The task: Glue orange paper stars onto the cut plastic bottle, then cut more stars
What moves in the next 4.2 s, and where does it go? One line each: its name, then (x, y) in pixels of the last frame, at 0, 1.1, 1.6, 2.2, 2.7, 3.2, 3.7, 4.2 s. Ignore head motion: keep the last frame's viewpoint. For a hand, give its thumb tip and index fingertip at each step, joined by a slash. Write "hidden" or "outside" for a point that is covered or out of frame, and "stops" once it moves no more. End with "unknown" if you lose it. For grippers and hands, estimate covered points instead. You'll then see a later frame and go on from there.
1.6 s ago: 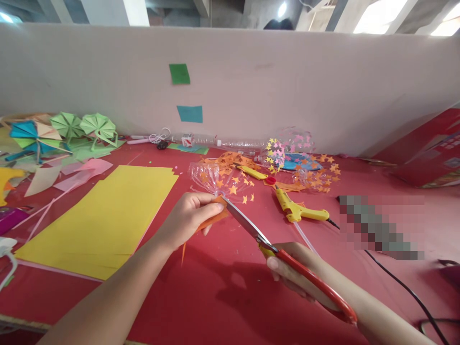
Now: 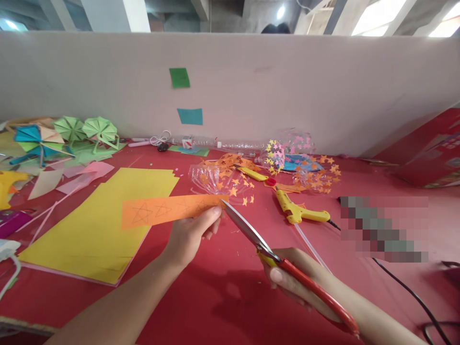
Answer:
scissors with red and yellow handles: (268, 253) (267, 251) (268, 250) (267, 252) (262, 245) (268, 238) (270, 243) (271, 246)
orange paper strip with drawn stars: (172, 209) (178, 198) (180, 195) (182, 192) (181, 193) (184, 180) (181, 196) (184, 196)
left hand: (217, 207)/(212, 230) (216, 207)/(206, 229) (216, 208)/(204, 228) (216, 208)/(211, 223) (215, 205)/(209, 220) (223, 190)/(223, 202) (219, 199)/(219, 214) (221, 200)/(220, 216)
right hand: (267, 272)/(281, 287) (266, 267)/(279, 288) (264, 266)/(281, 283) (263, 267)/(282, 282) (256, 272)/(282, 279) (261, 265)/(295, 265) (265, 263)/(283, 274) (275, 268)/(282, 280)

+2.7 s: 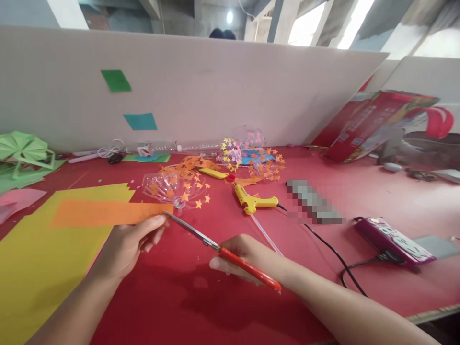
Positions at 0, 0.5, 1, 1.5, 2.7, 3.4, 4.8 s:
scissors with red and yellow handles: (213, 245) (218, 237) (219, 242) (219, 245) (220, 247) (217, 249) (219, 244)
orange paper strip with drawn stars: (115, 213) (111, 199) (117, 215) (122, 214) (123, 214) (126, 243) (125, 189)
left hand: (162, 216)/(157, 233) (166, 199)/(167, 212) (164, 209)/(167, 225) (166, 210)/(167, 227) (166, 210)/(168, 226) (170, 208)/(177, 232) (163, 205)/(165, 216)
right hand: (206, 275)/(234, 273) (210, 267)/(243, 257) (210, 265)/(235, 268) (217, 268)/(233, 275) (214, 262)/(232, 278) (213, 264)/(226, 283) (214, 260)/(231, 277)

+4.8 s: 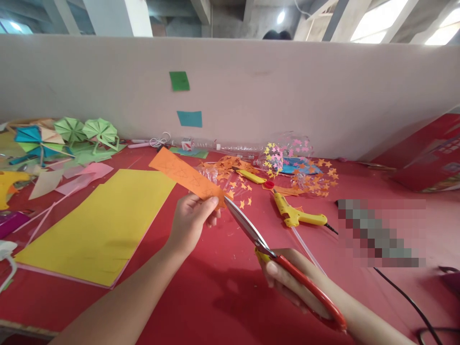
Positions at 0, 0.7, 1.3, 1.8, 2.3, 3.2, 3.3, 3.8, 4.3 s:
orange paper strip with drawn stars: (187, 176) (195, 174) (210, 162) (219, 166) (221, 167) (227, 173) (225, 177) (217, 181) (198, 177)
left hand: (216, 198)/(216, 208) (222, 201)/(220, 214) (219, 202)/(220, 214) (217, 205)/(214, 216) (218, 206)/(213, 217) (216, 207)/(210, 217) (217, 206)/(209, 217) (216, 202)/(213, 219) (226, 205)/(224, 225)
right hand: (264, 263)/(274, 286) (265, 262)/(278, 285) (264, 271)/(280, 286) (262, 271)/(277, 290) (262, 272)/(277, 291) (262, 269)/(276, 287) (261, 268)/(277, 287) (263, 270)/(275, 286) (265, 270)/(276, 287)

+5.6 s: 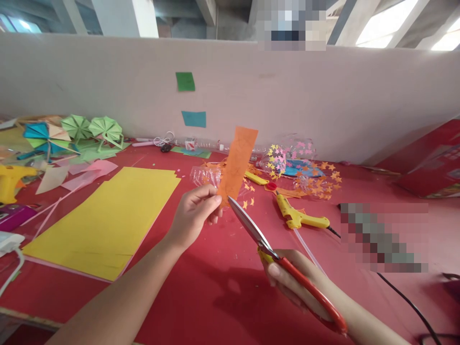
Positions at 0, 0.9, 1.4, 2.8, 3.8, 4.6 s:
orange paper strip with drawn stars: (238, 166) (257, 165) (269, 200) (255, 199) (246, 179) (236, 187)
left hand: (219, 197)/(218, 210) (229, 204)/(229, 216) (225, 200)/(222, 211) (222, 197)/(222, 210) (227, 202)/(220, 218) (227, 203)/(222, 218)

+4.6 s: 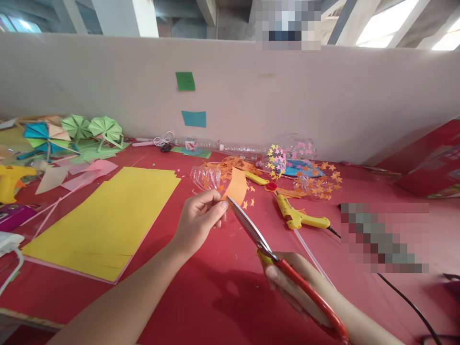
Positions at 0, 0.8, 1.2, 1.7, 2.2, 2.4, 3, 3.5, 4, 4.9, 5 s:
scissors with red and yellow handles: (267, 253) (267, 259) (267, 259) (266, 257) (265, 253) (264, 254) (297, 213) (289, 219) (288, 221) (272, 220) (263, 220)
orange paper strip with drawn stars: (236, 187) (258, 190) (274, 203) (272, 198) (253, 184) (241, 188) (256, 227) (249, 225) (249, 225) (254, 222) (253, 226)
left hand: (227, 203)/(222, 218) (223, 209)/(222, 217) (222, 210)/(216, 217) (221, 206)/(216, 213) (228, 207)/(223, 216) (228, 207)/(222, 216) (230, 241)/(227, 243) (216, 227)/(212, 232) (228, 217)/(224, 221) (253, 237)/(243, 237) (257, 241)/(251, 241)
right hand: (262, 267)/(278, 285) (268, 282)/(279, 291) (264, 276)/(280, 291) (260, 272)/(279, 289) (260, 269)/(278, 286) (256, 270)/(277, 287) (287, 219)/(285, 240) (274, 227)/(280, 244) (272, 230)/(283, 246) (268, 238)/(274, 246) (261, 238)/(278, 247)

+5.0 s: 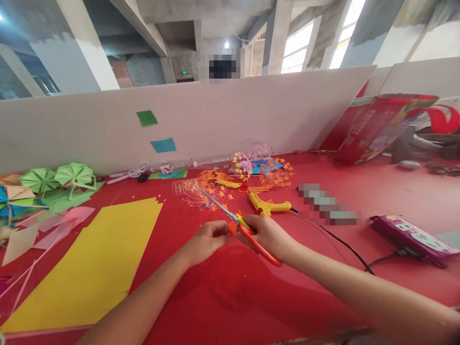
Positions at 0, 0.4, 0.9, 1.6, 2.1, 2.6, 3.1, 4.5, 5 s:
scissors with red and yellow handles: (235, 219) (227, 229) (239, 228) (239, 228) (235, 238) stops
orange paper strip with drawn stars: (232, 227) (227, 229) (220, 231) stops
small orange paper star cutout: hidden hidden hidden (216, 221) (201, 213) stops
left hand: (234, 238)/(230, 240) (234, 249)/(233, 251) (237, 248)/(235, 255) (213, 223)/(215, 227) (198, 215)/(200, 220) (201, 216)/(202, 224) stops
right hand: (237, 235)/(251, 237) (229, 242)/(244, 241) (238, 244)/(243, 247) (232, 248)/(245, 250) (232, 259)/(254, 258) (232, 258)/(256, 256) (230, 255)/(254, 258) stops

